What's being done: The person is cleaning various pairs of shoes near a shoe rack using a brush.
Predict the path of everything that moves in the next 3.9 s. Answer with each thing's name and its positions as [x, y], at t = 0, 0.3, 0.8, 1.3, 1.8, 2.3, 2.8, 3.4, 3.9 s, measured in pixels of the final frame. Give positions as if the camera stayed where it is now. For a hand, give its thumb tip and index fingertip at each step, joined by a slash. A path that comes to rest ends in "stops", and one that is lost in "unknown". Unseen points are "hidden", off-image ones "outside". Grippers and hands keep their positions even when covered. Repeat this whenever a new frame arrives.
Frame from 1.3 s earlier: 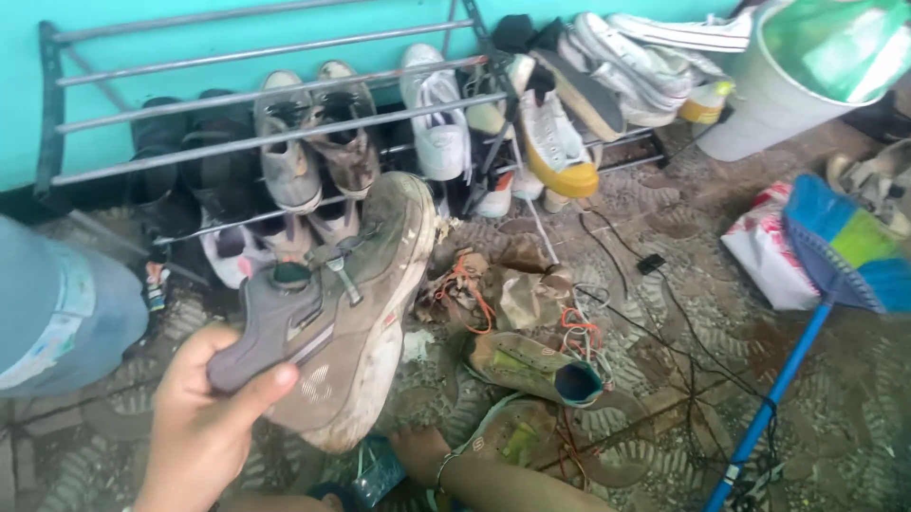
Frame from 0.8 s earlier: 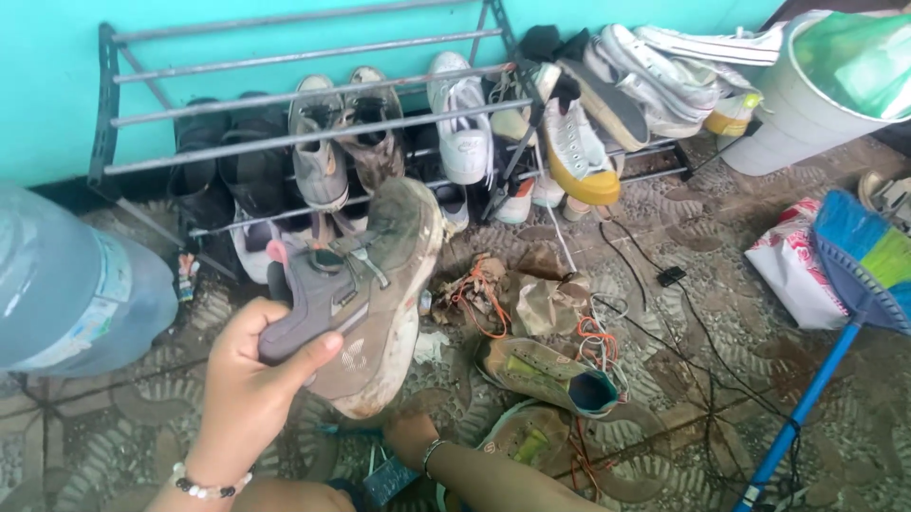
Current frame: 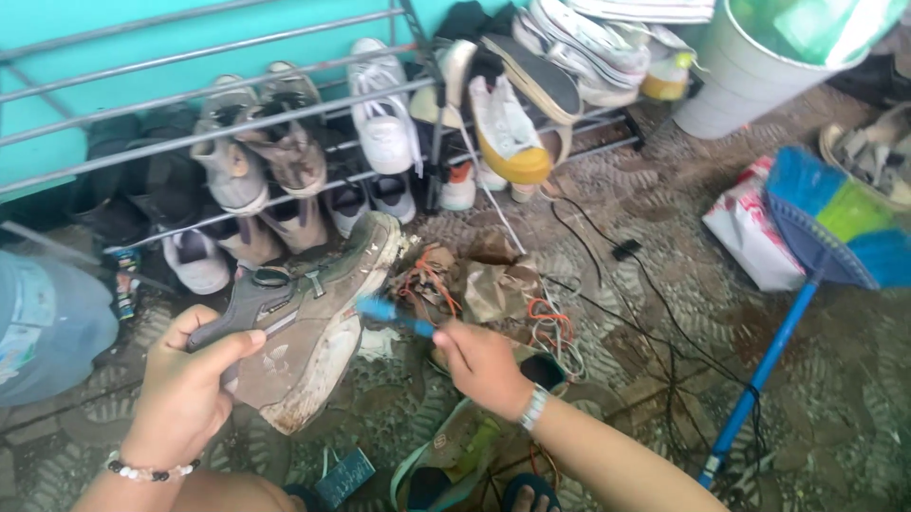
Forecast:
dirty grey-brown hiking shoe: [302, 327] [329, 330] [332, 325] [336, 327] [343, 327] [362, 319] [373, 313] [355, 304] [391, 287]
small blue toothbrush: [407, 321] [442, 291] [452, 285] [437, 314] [429, 321] [401, 327] [465, 289] [473, 269] [445, 288]
left hand: [256, 339]/[232, 335] [285, 338]/[264, 331] [286, 329]/[264, 322] [280, 334]/[257, 330] [293, 335]/[269, 330] [332, 341]/[303, 341] [344, 345]/[311, 338] [320, 302]/[297, 301] [386, 355]/[379, 350]
right hand: [449, 332]/[457, 341] [477, 306]/[474, 311] [475, 311]/[477, 319] [461, 336]/[471, 346] [462, 345]/[461, 345] [444, 349]/[447, 349] [478, 335]/[473, 332] [483, 304]/[487, 312] [466, 315]/[474, 324]

